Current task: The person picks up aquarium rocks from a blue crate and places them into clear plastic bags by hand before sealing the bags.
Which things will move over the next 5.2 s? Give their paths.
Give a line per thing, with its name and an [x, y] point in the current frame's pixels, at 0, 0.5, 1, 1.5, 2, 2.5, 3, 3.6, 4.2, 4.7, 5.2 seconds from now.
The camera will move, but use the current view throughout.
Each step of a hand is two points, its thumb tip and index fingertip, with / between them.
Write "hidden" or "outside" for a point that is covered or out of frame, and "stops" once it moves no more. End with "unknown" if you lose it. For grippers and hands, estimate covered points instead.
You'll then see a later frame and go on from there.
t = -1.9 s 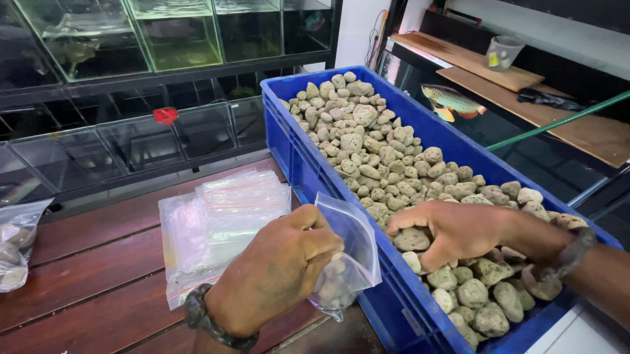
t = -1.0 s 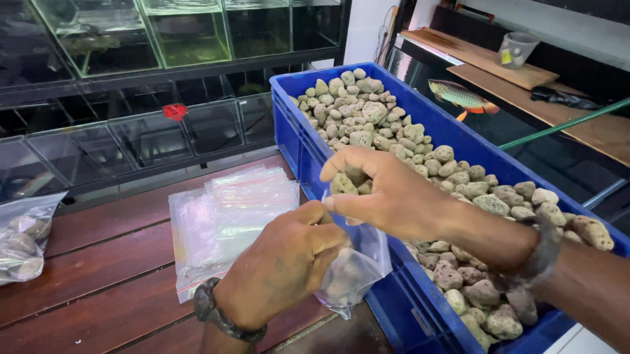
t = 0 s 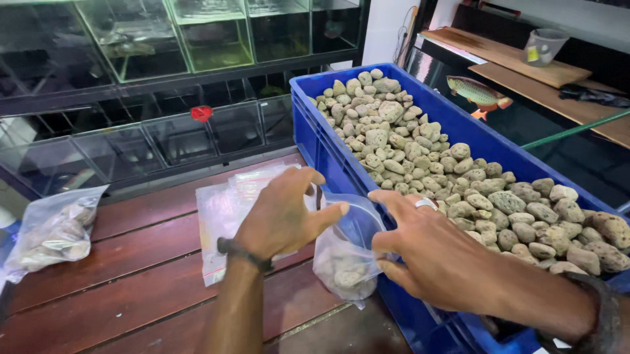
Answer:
clear zip bag: [348, 250] [296, 236] [231, 281] [237, 268] [227, 259] [230, 260] [233, 265] [233, 275] [223, 280] [217, 288] [211, 294]
left hand: [345, 209]/[322, 192] [238, 194]/[240, 212] [175, 238]/[179, 234] [240, 312]/[239, 264] [244, 310]/[226, 256] [243, 314]/[230, 265] [240, 304]/[235, 267] [236, 291]/[232, 271] [186, 266]/[195, 261] [183, 263]/[192, 261] [203, 259]/[202, 255]
right hand: [379, 265]/[389, 268] [351, 211]/[360, 217] [264, 231]/[267, 227] [273, 249]/[279, 189] [247, 311]/[239, 248] [251, 307]/[241, 257] [248, 301]/[244, 264] [256, 261]/[253, 238] [268, 241]/[266, 219] [247, 240]/[249, 237] [216, 253]/[220, 255]

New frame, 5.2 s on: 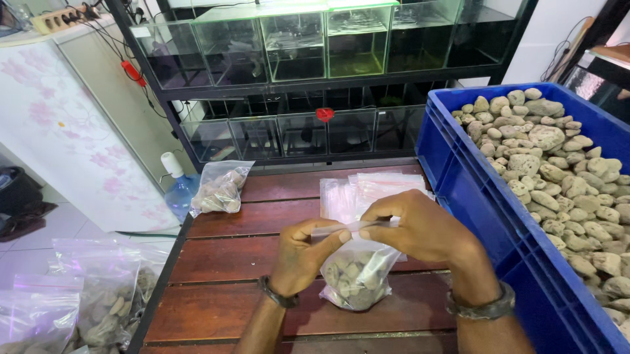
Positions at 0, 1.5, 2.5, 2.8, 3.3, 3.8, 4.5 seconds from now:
clear zip bag: [356, 265] [340, 258] [202, 191] stops
left hand: [347, 235]/[345, 231] [310, 219]/[311, 213] [212, 230]/[191, 216] [213, 231]/[184, 214] [229, 224]/[223, 211] [347, 240]/[344, 232] [371, 228]/[374, 240]
right hand: [362, 233]/[363, 236] [353, 240]/[350, 227] [205, 192]/[216, 179] [201, 199]/[222, 177] [390, 204]/[389, 191] [401, 217]/[395, 217] [389, 237]/[379, 219]

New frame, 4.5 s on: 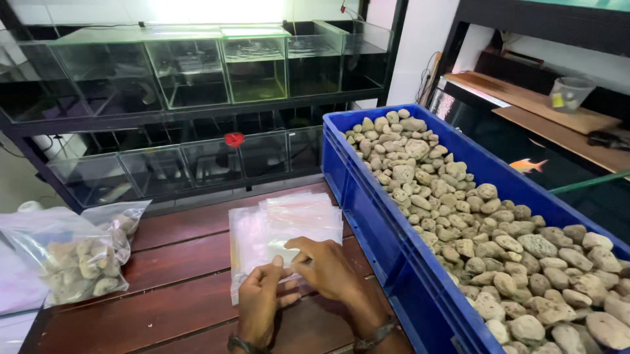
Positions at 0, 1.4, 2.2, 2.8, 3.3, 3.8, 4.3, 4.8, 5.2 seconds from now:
clear zip bag: [300, 231] [252, 288] [256, 285] [255, 289] [256, 288] [232, 285] [238, 276] [263, 267] [260, 265]
left hand: [278, 259]/[283, 270] [258, 269]/[260, 262] [262, 272]/[263, 267] [261, 271]/[263, 268] [264, 272]/[264, 270] [257, 271]/[258, 286] [258, 271]/[261, 288] [250, 273]/[244, 290] [246, 273]/[240, 288]
right hand: [295, 265]/[285, 248] [268, 278]/[265, 272] [270, 273]/[262, 269] [273, 270]/[264, 276] [271, 273]/[261, 274] [266, 280]/[259, 279] [266, 271]/[260, 271] [302, 250]/[300, 255] [286, 275]/[272, 252]

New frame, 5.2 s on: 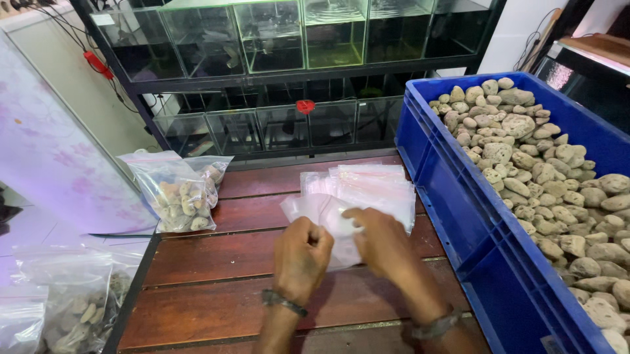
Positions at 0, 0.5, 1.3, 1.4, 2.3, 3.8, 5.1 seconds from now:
clear zip bag: [330, 226] [341, 196] [431, 223] [443, 229] [468, 238] [483, 229] [465, 232]
handful of beige rocks: hidden hidden hidden hidden hidden [526, 190] [481, 190]
left hand: [320, 230]/[313, 242] [338, 228]/[319, 215] [430, 194]/[403, 196] [441, 204]/[417, 205] [465, 223]/[441, 220] [468, 208]/[452, 215] [458, 200]/[456, 206]
right hand: [357, 239]/[344, 215] [359, 185]/[334, 170] [463, 156]/[449, 164] [510, 130]/[489, 136] [481, 168]/[491, 180] [520, 207]/[508, 193] [451, 158]/[480, 188]

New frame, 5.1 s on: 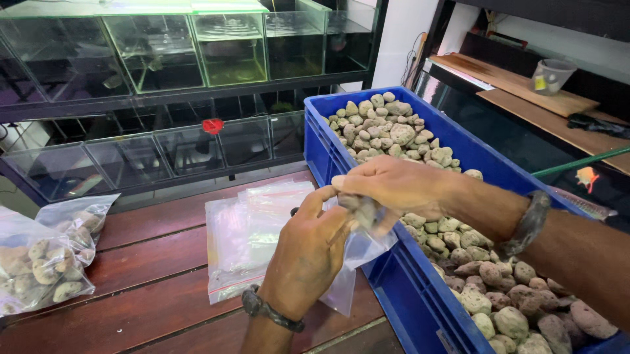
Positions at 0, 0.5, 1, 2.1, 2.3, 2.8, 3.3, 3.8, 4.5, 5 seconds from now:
clear zip bag: [354, 252] [359, 244] [366, 250] [369, 250] [370, 249] [365, 251] [366, 254] [371, 254] stops
handful of beige rocks: [360, 209] [349, 291] [359, 293] [363, 297] [364, 296] [362, 298] hidden hidden hidden hidden
handful of beige rocks: hidden hidden hidden [410, 199] [415, 173] [368, 179] [367, 205] hidden hidden hidden
left hand: [344, 221]/[344, 226] [351, 218]/[348, 222] [356, 233]/[361, 233] [368, 240]/[363, 243] [368, 237]/[360, 243] [364, 235]/[354, 239] [360, 235]/[355, 240] [368, 243]/[363, 246] stops
right hand: [332, 181]/[359, 209] [395, 198]/[394, 181] [382, 244]/[370, 200] [403, 191]/[403, 202] [401, 134]/[391, 150] [373, 146]/[365, 157] [361, 175]/[360, 203] [353, 196]/[367, 206] [424, 199]/[444, 175] [427, 204]/[430, 187]

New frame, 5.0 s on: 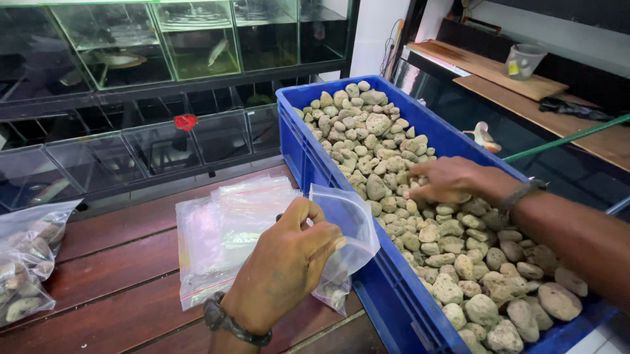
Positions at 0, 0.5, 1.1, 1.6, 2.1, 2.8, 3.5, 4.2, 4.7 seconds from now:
clear zip bag: [344, 246] [344, 247] [345, 251] [344, 257] [338, 254] [320, 257] [210, 262] [219, 261] [220, 270]
handful of beige rocks: [421, 185] [421, 178] [343, 164] [338, 211] hidden hidden hidden hidden hidden
left hand: [338, 239]/[335, 246] [338, 240]/[335, 249] [336, 237]/[335, 243] [336, 238]/[333, 243] [336, 234]/[335, 237] [269, 227]/[262, 229] [208, 304]/[193, 243] [229, 306]/[214, 259] [207, 276]/[207, 258]
right hand: [403, 194]/[407, 176] [405, 183]/[405, 185] [322, 159]/[316, 146] [317, 181]/[318, 206] [359, 251]/[366, 252] [365, 221]/[370, 230] [234, 220]/[236, 216] [229, 311]/[233, 268] [228, 266]/[230, 243]

